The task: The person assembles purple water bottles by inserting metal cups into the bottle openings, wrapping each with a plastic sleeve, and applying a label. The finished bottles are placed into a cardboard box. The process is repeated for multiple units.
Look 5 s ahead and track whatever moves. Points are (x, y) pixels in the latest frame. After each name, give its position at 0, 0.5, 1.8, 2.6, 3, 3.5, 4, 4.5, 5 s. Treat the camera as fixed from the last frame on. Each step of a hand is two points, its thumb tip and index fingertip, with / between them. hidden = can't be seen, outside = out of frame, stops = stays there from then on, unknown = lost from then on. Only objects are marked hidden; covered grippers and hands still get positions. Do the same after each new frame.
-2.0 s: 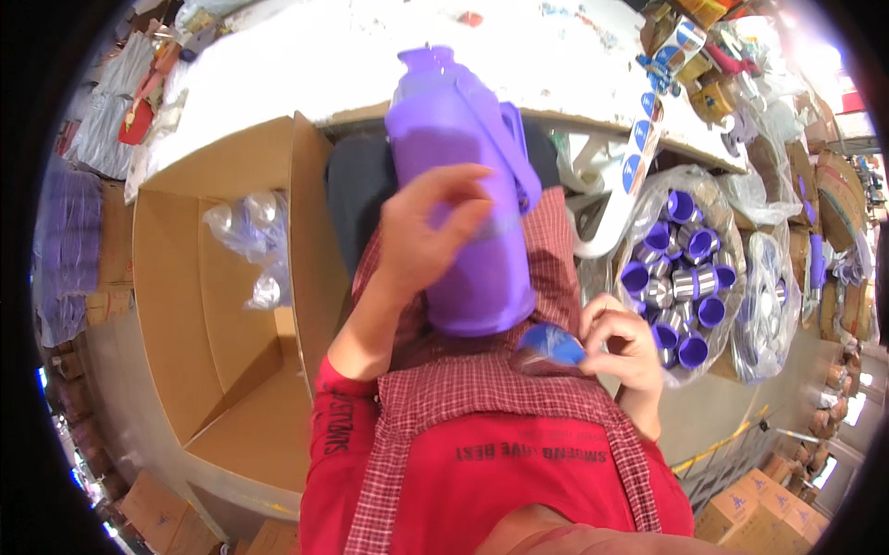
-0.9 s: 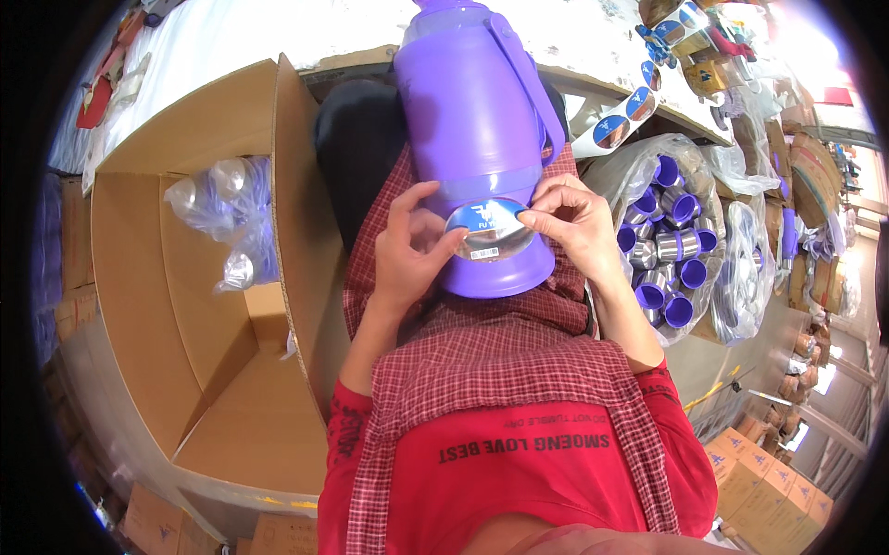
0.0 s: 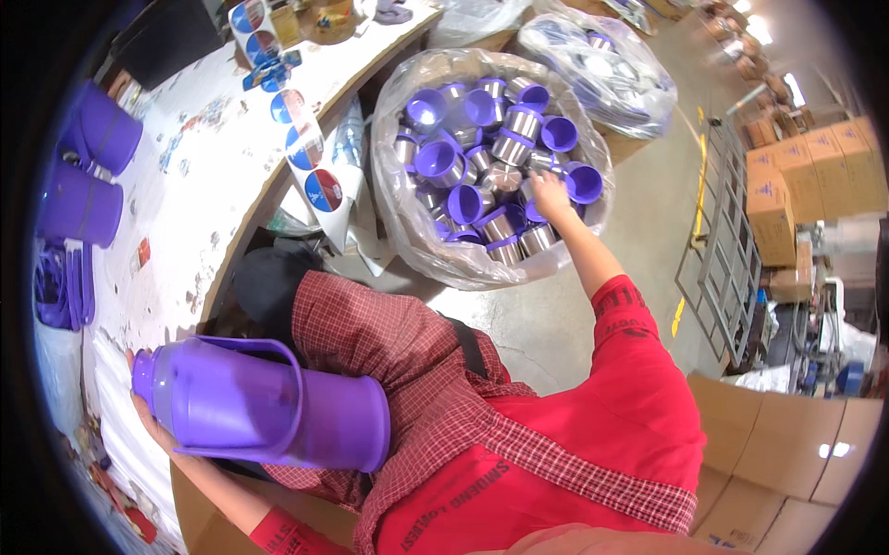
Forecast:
purple bottle: (264, 409) (279, 375) (295, 382) (290, 362) (292, 378) (292, 378) (299, 378) outside (421, 470)
steel cup with purple rim: (545, 198) (188, 207) (162, 352) (155, 351) (158, 352) (158, 352) (169, 366) outside hidden
clear plastic sleeve: hidden hidden hidden (163, 433) (137, 327) (199, 355) (279, 386) outside (422, 472)
left hand: (141, 378)/(146, 352) (140, 386)/(137, 327) (159, 382)/(137, 344) (130, 397)/(137, 397) (153, 329)/(166, 319) (248, 457)/(256, 446) (208, 376)/(205, 350) outside (394, 473)/(384, 469)
right hand: (529, 193)/(527, 175) (245, 187)/(184, 164) (161, 336)/(148, 311) (152, 336)/(137, 333) (159, 291)/(166, 297) (264, 319)/(276, 323) (438, 359)/(432, 362) (205, 207)/(205, 211) (204, 225)/(211, 224)

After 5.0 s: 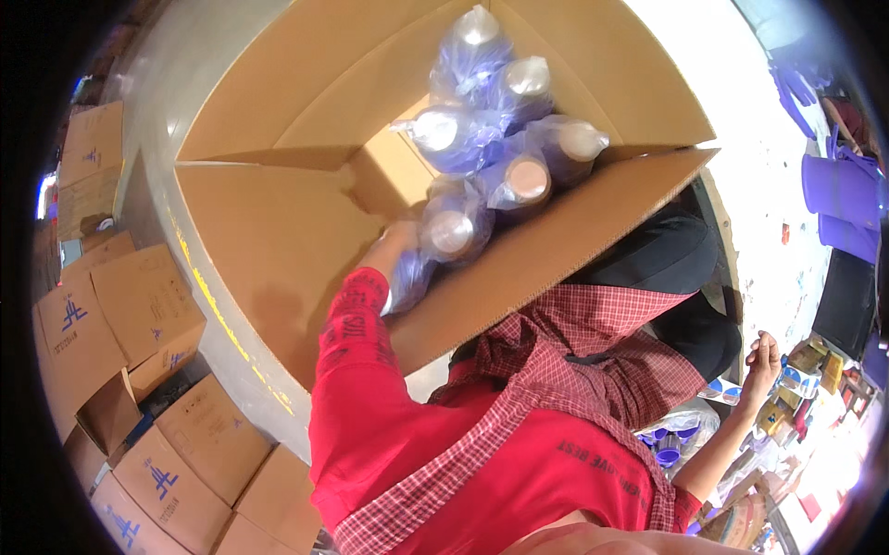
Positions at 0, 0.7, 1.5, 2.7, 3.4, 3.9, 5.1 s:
purple bottle: (406, 275) (376, 254) hidden hidden hidden hidden hidden
purple bottle: (839, 187) (859, 202) (742, 361) (687, 343) (686, 340) (684, 342) (633, 272)
oval blue and red label: (707, 384) (707, 384) (707, 384) (680, 466) (636, 397) (636, 394) hidden
clear plastic sleeve: (406, 277) (376, 254) hidden hidden hidden hidden hidden
left hand: (417, 246)/(421, 231) (374, 251)/(375, 238) (844, 302)/(827, 273) (686, 381)/(691, 342) (621, 385)/(650, 345) (622, 384)/(650, 344) (765, 195)/(747, 191)
right hand: (764, 336)/(759, 330) (855, 230)/(870, 229) (826, 378)/(833, 360) (676, 476)/(682, 480) (639, 410)/(656, 412) (639, 407)/(657, 408) (588, 491)/(587, 493)

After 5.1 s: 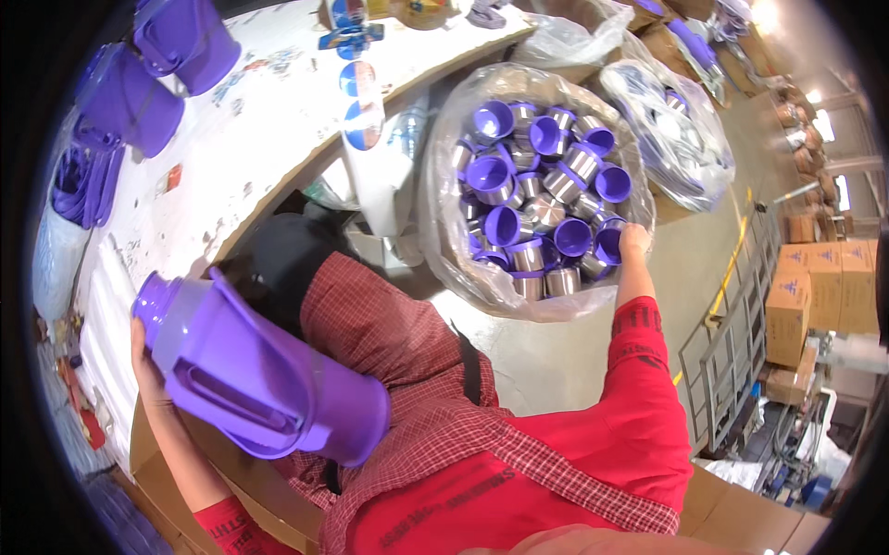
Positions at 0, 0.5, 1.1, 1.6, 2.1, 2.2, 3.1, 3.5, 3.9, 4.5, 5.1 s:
purple bottle: (261, 377) (222, 370) (191, 376) (196, 373) (198, 365) (199, 367) (231, 356) (238, 359) (240, 369) (241, 377) (243, 357)
steel cup with purple rim: (614, 243) (151, 217) (159, 286) (165, 290) (163, 283) (163, 284) (166, 281) (174, 281) (168, 289) (158, 300) (164, 277)
left hand: (135, 320)/(152, 303) (115, 304)/(132, 256) (146, 306)/(145, 263) (152, 304)/(147, 265) (151, 304)/(150, 265) (159, 309)/(152, 265) (125, 333)/(136, 280) (143, 292)/(148, 263) (139, 309)/(141, 263) (135, 327)/(134, 279) (144, 292)/(147, 250)
right hand: (621, 226)/(627, 224) (189, 215)/(156, 160) (154, 272)/(150, 233) (153, 266)/(158, 239) (144, 259)/(154, 236) (152, 277)/(153, 226) (162, 217)/(156, 208) (183, 222)/(164, 242) (178, 222)/(161, 235) (162, 242)/(147, 248) (141, 241)/(153, 238)

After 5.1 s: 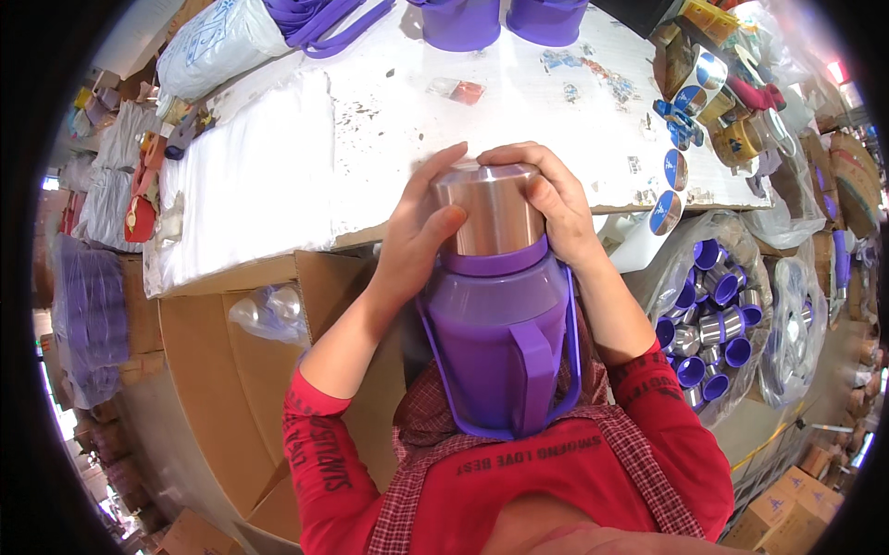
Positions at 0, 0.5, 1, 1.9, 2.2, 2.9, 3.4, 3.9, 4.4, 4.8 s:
purple bottle: (500, 340) (500, 350) (500, 355) (493, 341) (495, 350) (499, 356) (503, 338) (484, 339) (484, 339) (496, 373)
steel cup with purple rim: (490, 215) (488, 224) (490, 239) (483, 203) (482, 225) (485, 234) (469, 219) (470, 223) (470, 223) (441, 262)
clear plastic sleeve: hidden hidden hidden hidden hidden hidden (285, 191) (448, 143) (484, 317) (495, 389)
left hand: (459, 211)/(456, 156) (457, 221)/(458, 167) (459, 232)/(458, 177) (458, 199)/(450, 147) (459, 223)/(453, 163) (439, 228)/(443, 176) (279, 149)/(281, 158) (368, 169)/(390, 157) (420, 436)/(431, 420) (476, 311)/(499, 311)
right hand: (536, 178)/(490, 160) (542, 196)/(498, 165) (530, 210)/(494, 176) (527, 172)/(487, 156) (536, 195)/(486, 161) (528, 215)/(493, 170) (531, 195)/(500, 160) (541, 151)/(526, 148) (583, 393)/(571, 391) (582, 428)/(570, 426)

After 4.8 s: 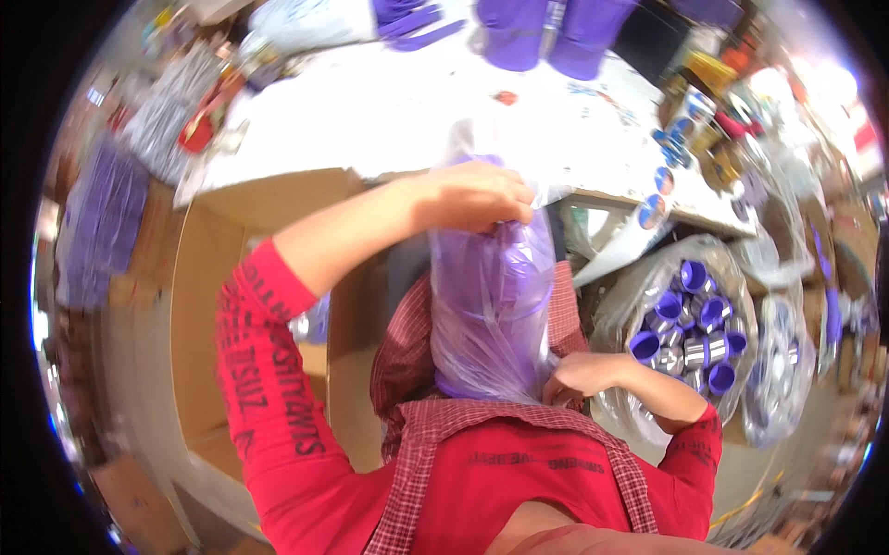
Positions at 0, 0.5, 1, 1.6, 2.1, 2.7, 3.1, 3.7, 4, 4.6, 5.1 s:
purple bottle: (493, 284) (232, 303) (325, 377) (319, 364) hidden hidden hidden hidden hidden hidden hidden
purple bottle: (513, 32) (513, 32) (513, 32) (513, 32) (513, 32) (513, 10) (487, 208) (465, 261) (461, 265) (478, 257) (478, 261)
steel cup with purple rim: (475, 150) (227, 230) (309, 394) (313, 378) hidden hidden hidden hidden hidden hidden hidden
oval blue and red label: (651, 211) (651, 211) (651, 211) (651, 211) (651, 211) (651, 211) (651, 211) (641, 218) (644, 216) (499, 351) (492, 338)
clear plastic sleeve: (493, 271) (232, 296) (321, 382) (317, 368) hidden hidden hidden hidden hidden hidden hidden
left hand: (488, 213)/(506, 212) (232, 359)/(215, 352) (340, 355)/(342, 352) (340, 311)/(339, 303) (348, 314)/(346, 302) (312, 281)/(311, 273) (416, 98)/(454, 85) (450, 139)/(446, 151) (431, 143)/(425, 143) (474, 366)/(467, 305) (476, 343)/(445, 302)
right hand: (563, 394)/(550, 393) (537, 188)/(532, 184) (534, 201)/(533, 200) (548, 197)/(546, 196) (528, 189)/(526, 186) outside (513, 106)/(507, 88) (648, 201)/(654, 196) (653, 200)/(660, 200) (536, 336)/(541, 338) (519, 330)/(526, 333)

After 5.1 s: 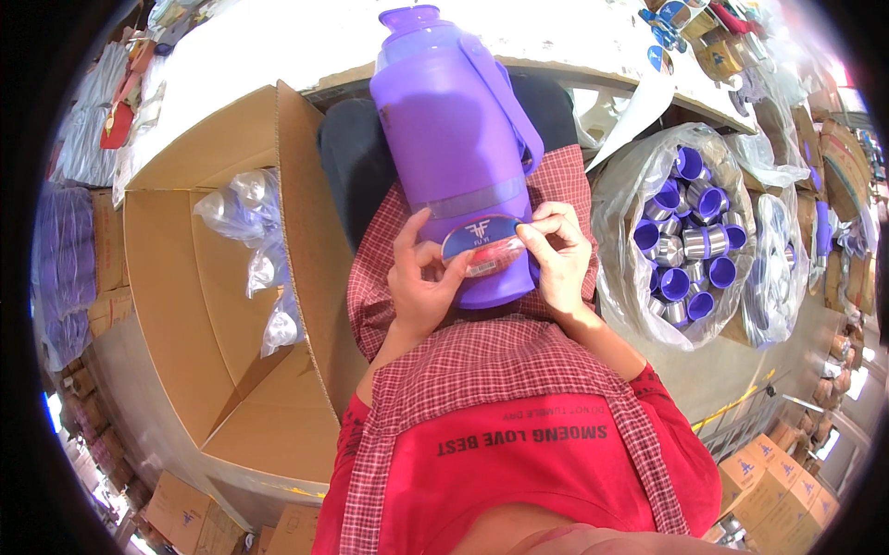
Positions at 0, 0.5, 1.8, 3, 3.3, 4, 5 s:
purple bottle: (456, 155) (456, 158) (483, 149) (485, 161) (487, 133) (477, 166) (477, 166)
steel cup with purple rim: hidden hidden (677, 99) (471, 22) outside (462, 6) (462, 6)
clear plastic sleeve: hidden hidden hidden hidden (279, 46) (369, 6) (464, 48)
left hand: (468, 256)/(422, 212) (465, 255)/(417, 211) outside (433, 26)/outside (293, 0)/(292, 6) (412, 8)/(432, 13) (364, 153)/(368, 151)
right hand: (517, 232)/(526, 235) (513, 234)/(520, 237) (693, 133)/(701, 118) (515, 1)/outside outside (477, 20)/(464, 22) (569, 115)/(571, 127)

